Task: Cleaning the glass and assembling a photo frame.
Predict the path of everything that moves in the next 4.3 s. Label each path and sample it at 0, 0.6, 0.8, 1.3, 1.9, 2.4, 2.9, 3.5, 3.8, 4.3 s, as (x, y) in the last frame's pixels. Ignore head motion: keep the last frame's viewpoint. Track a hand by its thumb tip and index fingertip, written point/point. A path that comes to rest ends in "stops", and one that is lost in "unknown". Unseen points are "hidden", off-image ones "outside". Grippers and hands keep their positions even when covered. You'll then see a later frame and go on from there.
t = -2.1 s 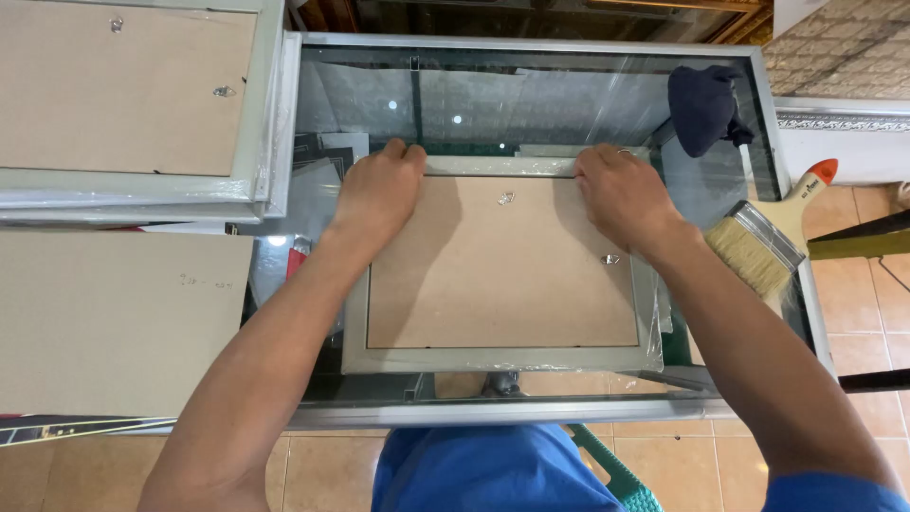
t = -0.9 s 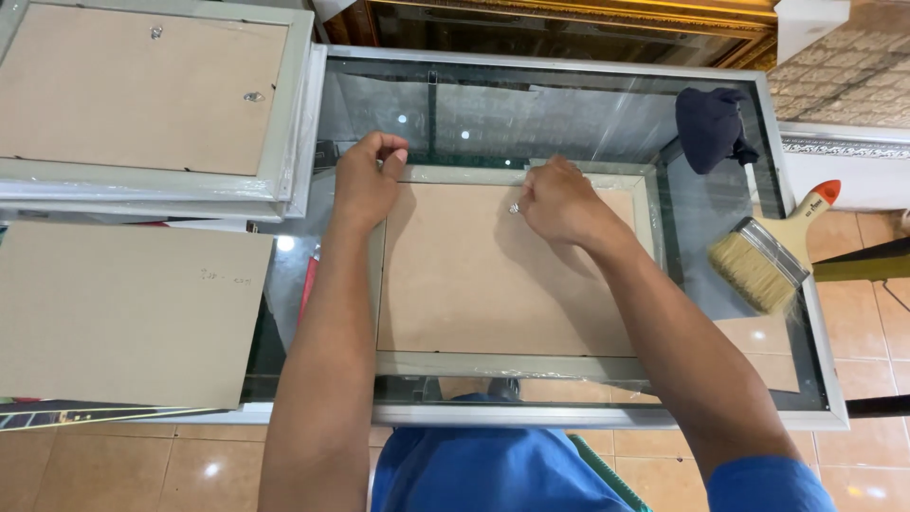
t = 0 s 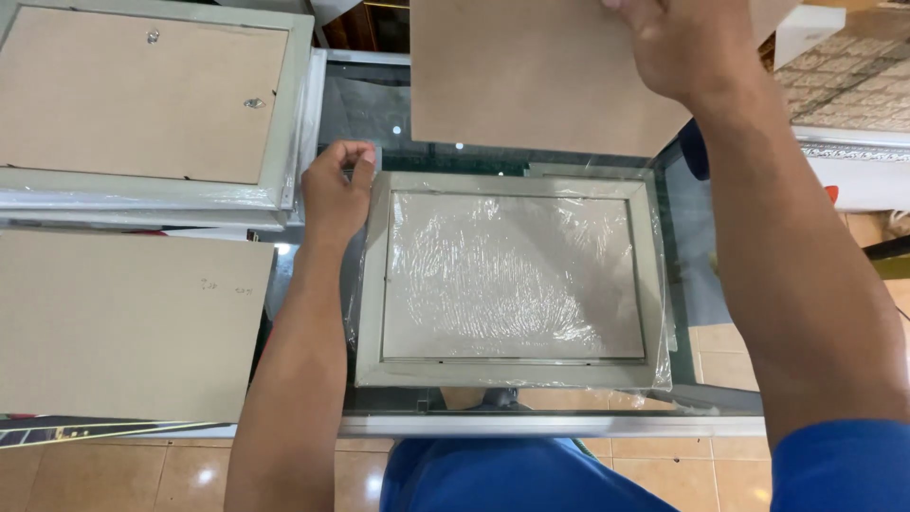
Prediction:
brown backing board with metal hangers: (562, 57) (509, 113) (502, 114) (513, 115) stops
clear plastic film: (509, 277) (509, 277) (509, 277) (509, 277) (509, 277) (509, 277) (509, 277) (512, 266) (517, 231) (513, 132)
left hand: (370, 165)/(375, 157) (403, 175)/(388, 155) (404, 170)/(399, 155) (411, 167)/(403, 137) (421, 175)/(416, 152) (413, 170)/(405, 152) (414, 166)/(403, 140) (417, 320)/(411, 325) (432, 237)/(428, 242) (449, 193)/(435, 164)
right hand: outside/(634, 5) (521, 61)/(508, 30) (526, 90)/(515, 60) (584, 178)/(601, 147) (589, 188)/(598, 163) (590, 190)/(603, 165) (612, 190)/(623, 155) (597, 318)/(603, 319) (622, 248)/(618, 252) (611, 202)/(615, 169)

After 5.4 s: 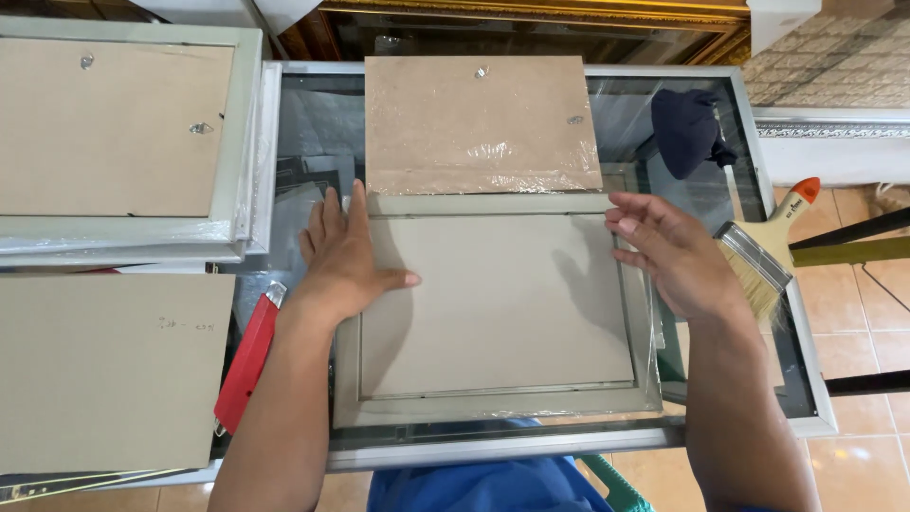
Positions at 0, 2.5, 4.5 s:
wide paintbrush with orange-tipped handle: (758, 252) (758, 252) (473, 258)
left hand: (410, 280)/(356, 184) (375, 217)/(356, 200) outside
right hand: (622, 224)/(617, 194) (728, 472)/(748, 474) (448, 254)/(447, 222)

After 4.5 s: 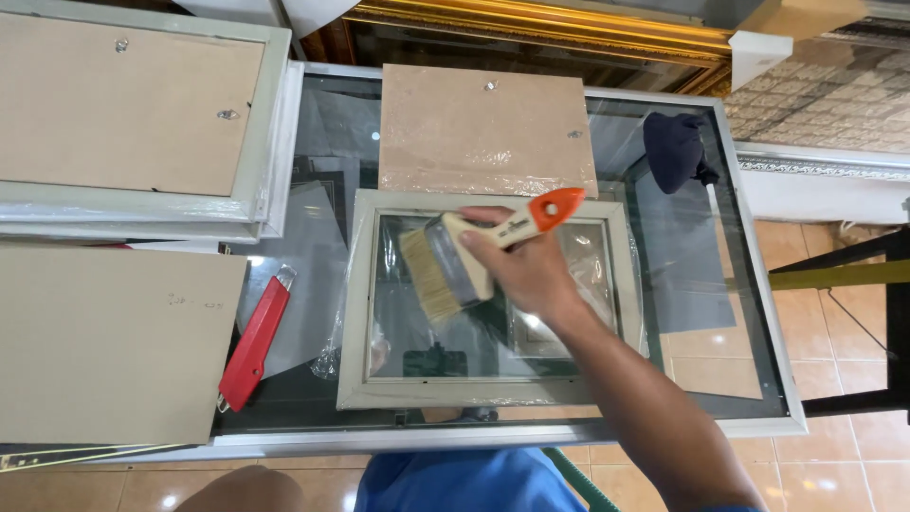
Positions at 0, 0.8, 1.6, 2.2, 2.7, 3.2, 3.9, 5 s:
wide paintbrush with orange-tipped handle: (476, 252) (443, 390) (626, 235) (631, 291) (688, 307) (607, 289) (533, 407) (463, 332)
left hand: outside (375, 202)/(376, 197) (390, 204)/(379, 201) (389, 202)/(379, 200) (390, 201)/(378, 197) (392, 205)/(383, 202) (391, 203)/(382, 202) (384, 182)/(414, 160)
right hand: (455, 245)/(455, 216) (432, 416)/(416, 388) (612, 239)/(618, 208) (632, 289)/(633, 264) (694, 317)/(681, 281) (619, 314)/(583, 289) (555, 415)/(506, 410) (454, 344)/(459, 315)

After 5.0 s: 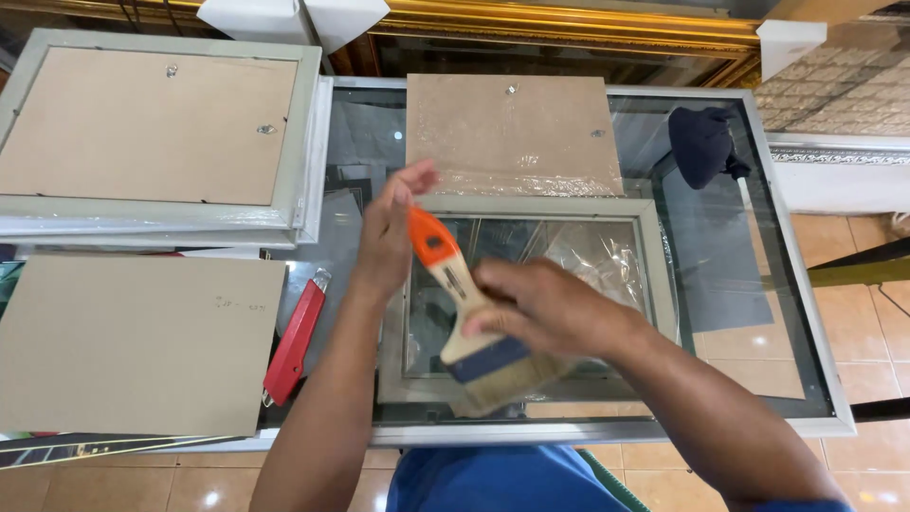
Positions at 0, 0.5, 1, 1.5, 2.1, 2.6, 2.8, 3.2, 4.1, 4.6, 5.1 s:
wide paintbrush with orange-tipped handle: (481, 324) (502, 267) (537, 224) (584, 252) (498, 262) (374, 307) (430, 315) (465, 162) (576, 162) (617, 140) (637, 168)
left hand: (403, 182)/(432, 161) (490, 248)/(482, 233) (533, 209)/(532, 197) (575, 231)/(577, 218) (496, 258)/(500, 241) (362, 291)/(375, 274) (431, 313)/(425, 288) (461, 166)/(474, 152) (585, 168)/(588, 133) (628, 142)/(628, 107) (667, 153)/(656, 116)
right hand: (470, 334)/(477, 307) (662, 184)/(645, 175) (629, 209)/(625, 197) (654, 195)/(626, 192) (648, 195)/(622, 193) (627, 209)/(619, 196) (632, 210)/(624, 200) (633, 208)/(625, 201) (631, 203)/(621, 200) (663, 194)/(625, 193) (694, 199)/(641, 195)

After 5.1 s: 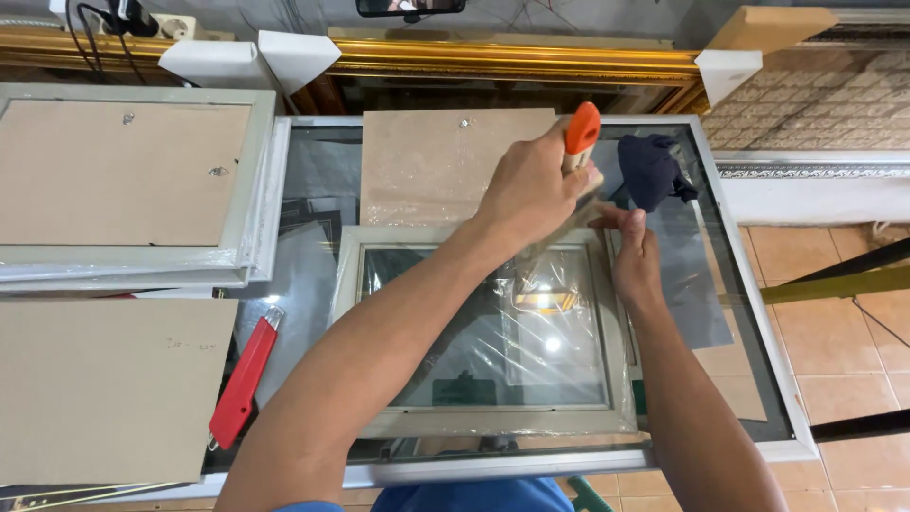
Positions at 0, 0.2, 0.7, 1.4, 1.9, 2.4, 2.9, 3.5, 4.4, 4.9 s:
wide paintbrush with orange-tipped handle: (569, 188) (551, 234) (372, 240) (286, 265) (453, 332) (382, 320) (468, 374) (517, 312) (576, 214) (600, 363)
left hand: (594, 173)/(583, 137) (557, 207)/(543, 201) (363, 221)/(353, 207) (287, 260)/(286, 249) (450, 324)/(454, 312) (388, 302)/(397, 282) (479, 393)/(469, 389) (511, 322)/(523, 311) (596, 215)/(602, 187) (619, 363)/(620, 329)
right hand: (641, 212)/(594, 210) (587, 239)/(585, 226) (597, 215)/(581, 210) (588, 228)/(585, 211) (586, 226)/(583, 211) (587, 227)/(584, 212) (590, 228)/(587, 214) (587, 227)/(585, 212) (610, 208)/(594, 219) (643, 202)/(608, 196)

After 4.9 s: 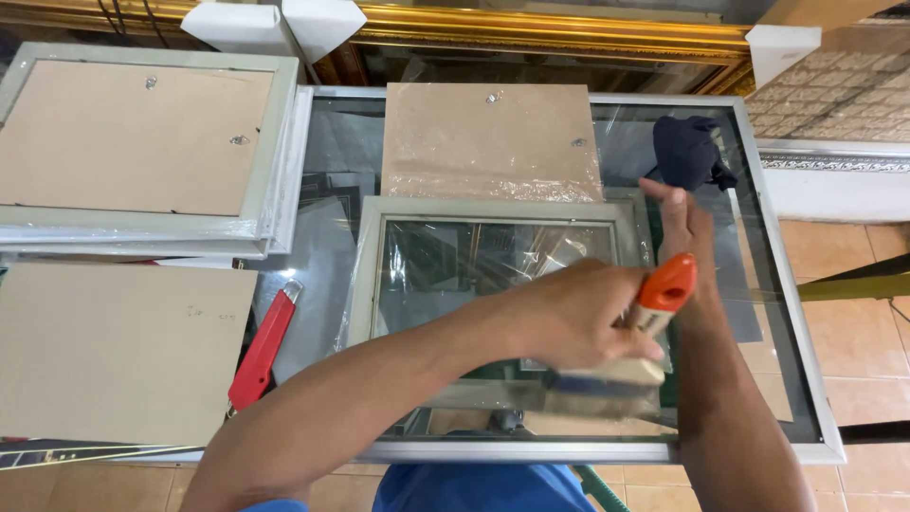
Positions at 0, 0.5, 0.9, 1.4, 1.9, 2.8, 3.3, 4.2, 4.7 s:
wide paintbrush with orange-tipped handle: (626, 353) (654, 241) (436, 231) (682, 237) (599, 282) (668, 267) (622, 398) (444, 307) (414, 273)
left hand: (647, 354)/(648, 319) (380, 186)/(384, 176) (366, 203)/(369, 188) (374, 203)/(375, 193) (381, 205)/(370, 194) (387, 208)/(368, 190) (392, 210)/(371, 197) (390, 203)/(373, 198) (369, 197)/(374, 190)
right hand: (682, 189)/(642, 182) (662, 250)/(647, 208) (416, 233)/(424, 195) (653, 239)/(702, 244) (588, 292)/(578, 255) (659, 282)/(652, 236) (621, 413)/(574, 402) (444, 329)/(413, 304) (411, 297)/(383, 265)

